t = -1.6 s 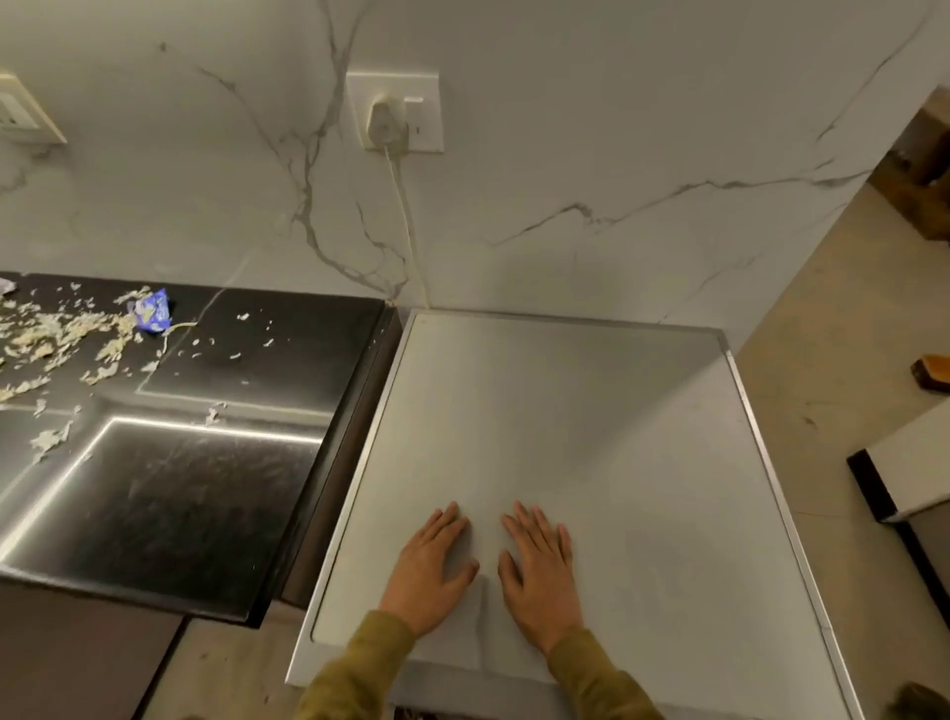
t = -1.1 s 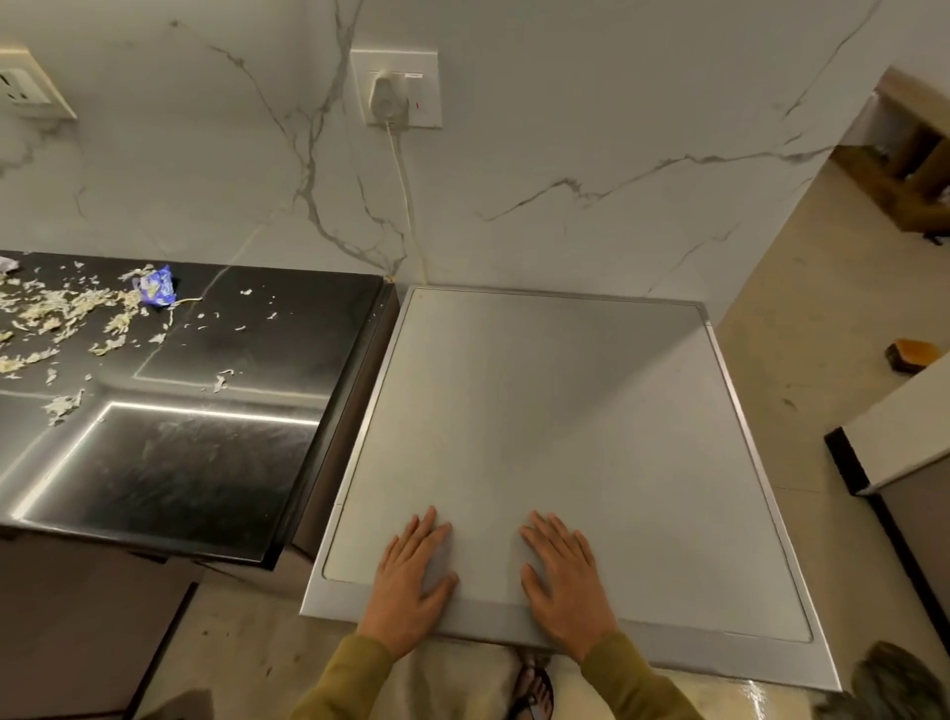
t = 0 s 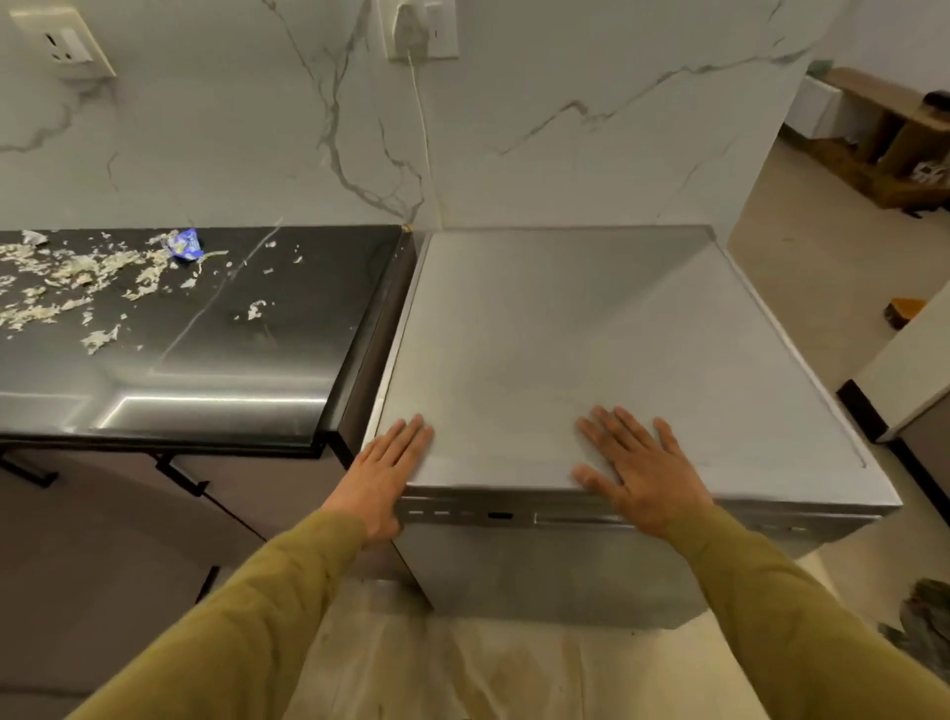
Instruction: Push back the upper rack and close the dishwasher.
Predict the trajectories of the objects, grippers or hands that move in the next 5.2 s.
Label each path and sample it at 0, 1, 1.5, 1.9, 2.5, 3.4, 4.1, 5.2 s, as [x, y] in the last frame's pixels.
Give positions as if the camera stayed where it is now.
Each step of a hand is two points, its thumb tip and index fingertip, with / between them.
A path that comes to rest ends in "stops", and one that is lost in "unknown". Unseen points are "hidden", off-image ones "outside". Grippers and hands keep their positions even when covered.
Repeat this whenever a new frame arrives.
left hand: [399, 514]/[422, 419] [420, 518]/[420, 442] [425, 523]/[420, 443] [435, 522]/[421, 445] [441, 521]/[421, 444] [443, 519]/[421, 444] [448, 523]/[423, 445] [425, 522]/[443, 458]
right hand: [583, 466]/[585, 413] [585, 450]/[613, 403] [585, 449]/[612, 406] [585, 448]/[611, 407] [585, 449]/[612, 410] [585, 449]/[612, 410] [594, 457]/[616, 420] [799, 537]/[822, 465]

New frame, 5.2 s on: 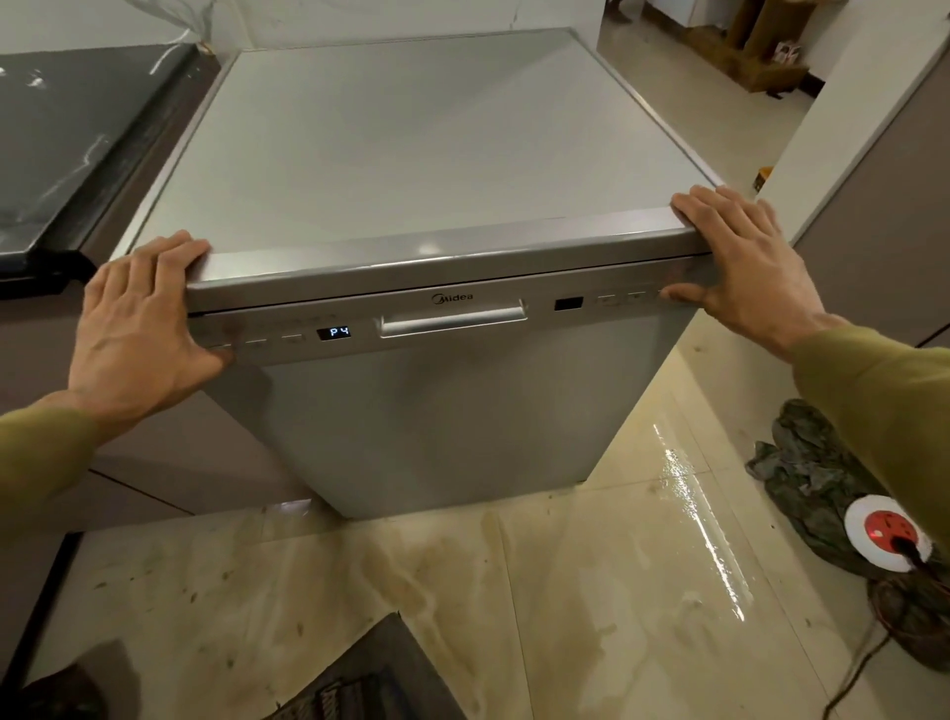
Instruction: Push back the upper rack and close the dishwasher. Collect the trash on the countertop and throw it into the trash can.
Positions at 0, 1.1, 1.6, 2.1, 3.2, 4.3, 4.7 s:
left hand: [236, 356]/[223, 247] [231, 281]/[200, 231] [212, 266]/[196, 230] [212, 265]/[195, 227] [211, 258]/[205, 231] [195, 241]/[206, 230] [30, 219]/[43, 208]
right hand: [665, 292]/[681, 198] [508, 218]/[530, 182] [510, 215]/[531, 181] [511, 217]/[529, 180] [507, 210]/[535, 186] [235, 186]/[269, 168] outside/[67, 156]

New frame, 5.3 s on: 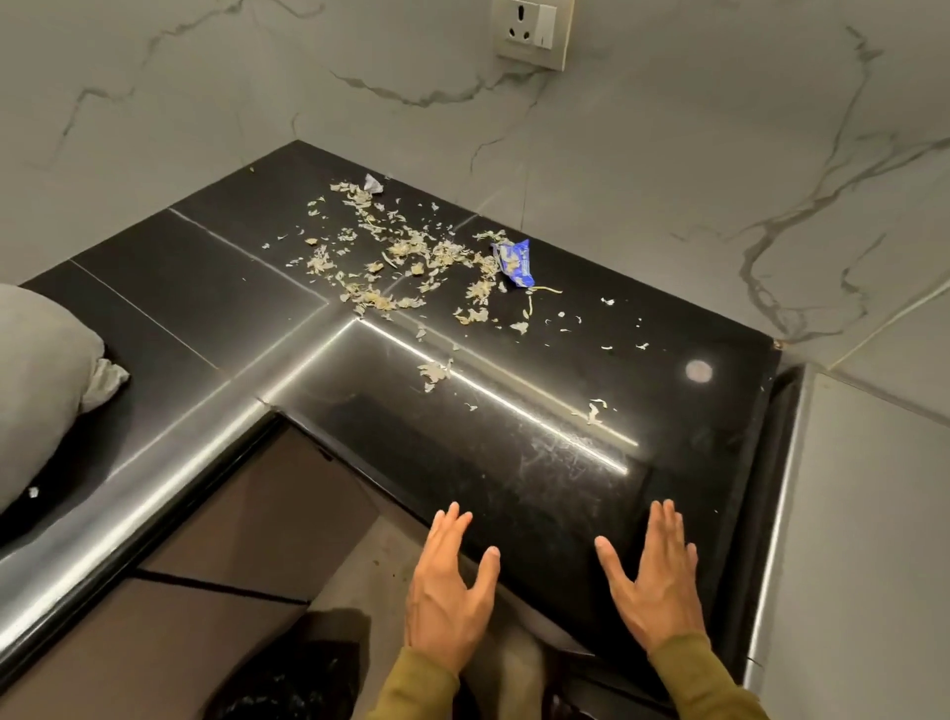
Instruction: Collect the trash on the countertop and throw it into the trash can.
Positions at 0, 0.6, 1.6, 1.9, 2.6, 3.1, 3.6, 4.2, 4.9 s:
pile of garlic peels: [411, 260] [411, 260] [411, 260] [411, 260] [411, 260] [441, 287] [437, 291] [436, 263] [435, 269]
left hand: [495, 548]/[471, 505] [480, 429]/[415, 397] [334, 327]/[299, 307] [327, 281]/[291, 272] [375, 316]/[358, 294] [429, 310]/[402, 281] [383, 406]/[355, 373] [409, 298]/[379, 269] [414, 283]/[384, 257]
right hand: [601, 539]/[658, 501] [546, 411]/[599, 387] [613, 342]/[662, 349] [633, 306]/[675, 307] [562, 314]/[604, 312] [438, 284]/[475, 271] [449, 403]/[499, 385] [436, 271]/[485, 252] [428, 280]/[462, 258]

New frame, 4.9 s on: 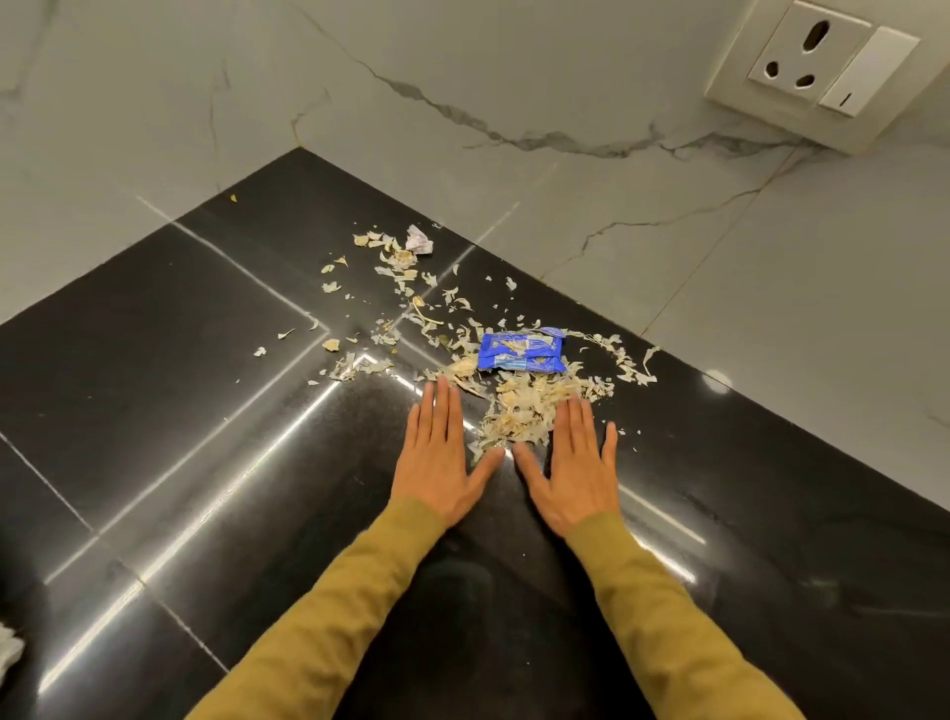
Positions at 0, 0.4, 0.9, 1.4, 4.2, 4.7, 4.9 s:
blue plastic wrapper: [521, 352] [521, 352] [505, 390] [515, 451] hidden outside outside
pile of garlic peels: [522, 404] [529, 404] [510, 435] [518, 491] [499, 509] stops
left hand: [499, 443]/[446, 384] [456, 342]/[416, 311] [502, 353]/[507, 332] [467, 442]/[469, 402] unknown
right hand: [521, 440]/[566, 394] [638, 349]/[648, 336] [515, 353]/[508, 338] [604, 435]/[600, 412] unknown

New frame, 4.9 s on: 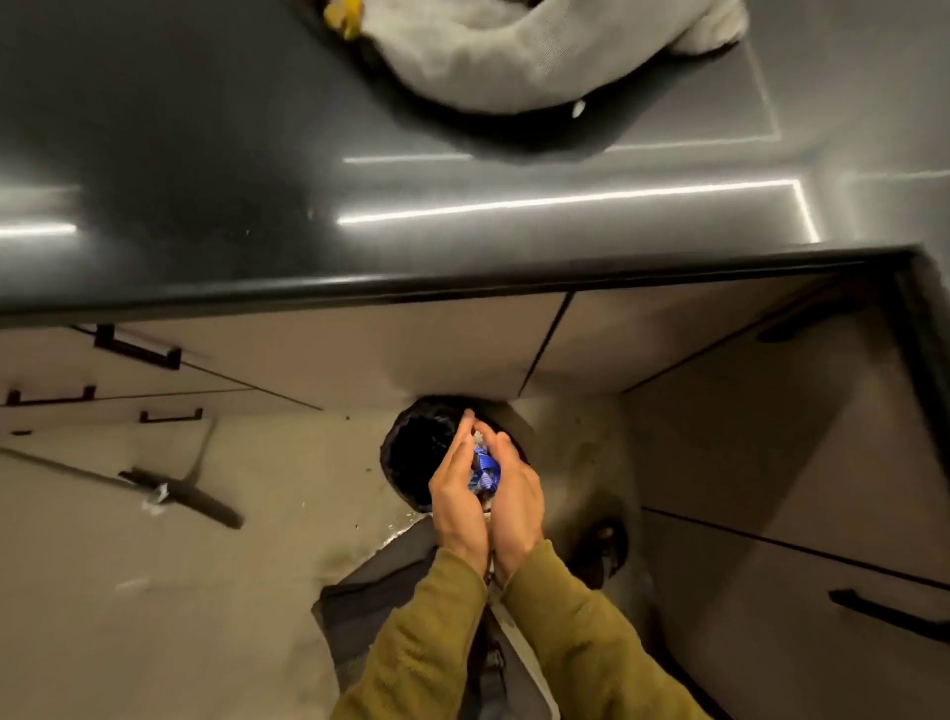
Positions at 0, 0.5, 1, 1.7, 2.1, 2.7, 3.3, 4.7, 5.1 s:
blue plastic wrapper: [484, 469] [426, 462] [429, 450] [436, 454] [436, 454] [436, 454] hidden hidden hidden
right hand: [491, 439]/[464, 434] [432, 447]/[423, 456] [443, 423]/[437, 430] [444, 443]/[443, 449] [408, 441]/[406, 439] [516, 513]/[501, 512] outside outside outside

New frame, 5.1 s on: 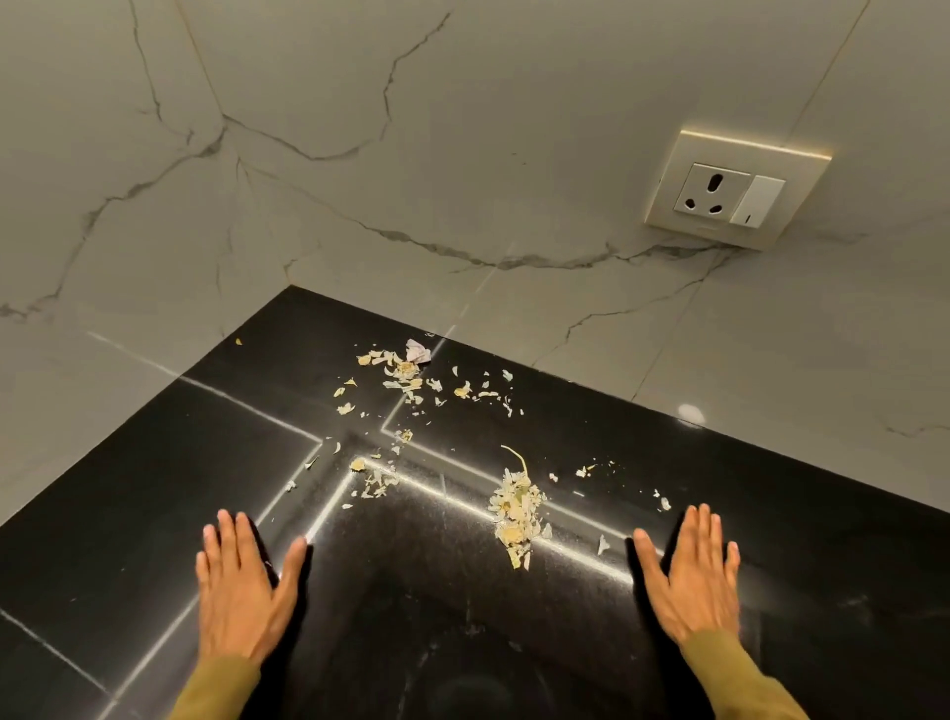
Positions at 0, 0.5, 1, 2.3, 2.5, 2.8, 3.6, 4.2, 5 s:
pile of garlic peels: [517, 512] [509, 527] [493, 519] [493, 519] [493, 519] [493, 519] [493, 519] [491, 510] [483, 507]
left hand: [300, 542]/[242, 518] [430, 461]/[395, 420] [479, 635]/[444, 579] [359, 368]/[334, 347] [377, 354]/[364, 335] [416, 422]/[411, 388] [296, 355]/[276, 344] [447, 476]/[437, 438] [445, 476]/[433, 439]
right hand: [646, 534]/[696, 507] [481, 473]/[511, 430] [529, 613]/[565, 551] [477, 516]/[520, 473] [480, 515]/[521, 473] [483, 513]/[524, 470] [482, 510]/[523, 464] [492, 506]/[523, 466] [497, 503]/[522, 464]

